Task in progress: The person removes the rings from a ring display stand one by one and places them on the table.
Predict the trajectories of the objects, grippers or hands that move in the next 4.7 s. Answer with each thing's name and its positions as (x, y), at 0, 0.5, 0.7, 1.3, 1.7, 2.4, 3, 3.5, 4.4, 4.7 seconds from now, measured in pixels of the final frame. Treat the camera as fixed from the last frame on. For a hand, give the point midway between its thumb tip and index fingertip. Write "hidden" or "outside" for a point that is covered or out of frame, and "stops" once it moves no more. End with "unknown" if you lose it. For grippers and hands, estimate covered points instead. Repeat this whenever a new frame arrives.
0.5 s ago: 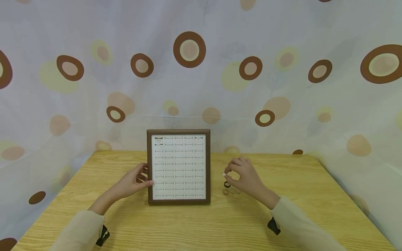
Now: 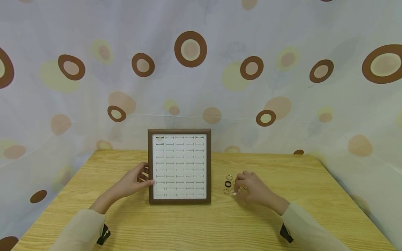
right hand: (238, 191) (240, 196) (240, 196) (241, 196) (239, 186) (221, 162) (203, 151) (184, 145) (165, 138) (166, 138)

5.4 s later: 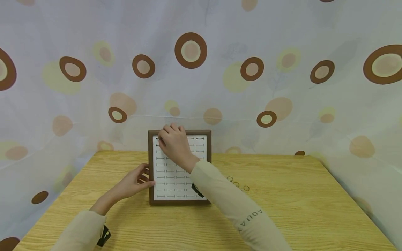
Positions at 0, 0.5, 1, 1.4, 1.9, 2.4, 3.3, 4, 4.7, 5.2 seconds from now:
thin dark ring: (160, 139) (160, 139) (160, 140) (160, 140) (160, 140) (170, 143) (217, 161) (241, 169) (245, 179) hidden
right hand: (167, 138) (167, 138) (167, 138) (167, 138) (167, 139) (177, 142) (222, 160) (244, 169) (249, 178) unknown

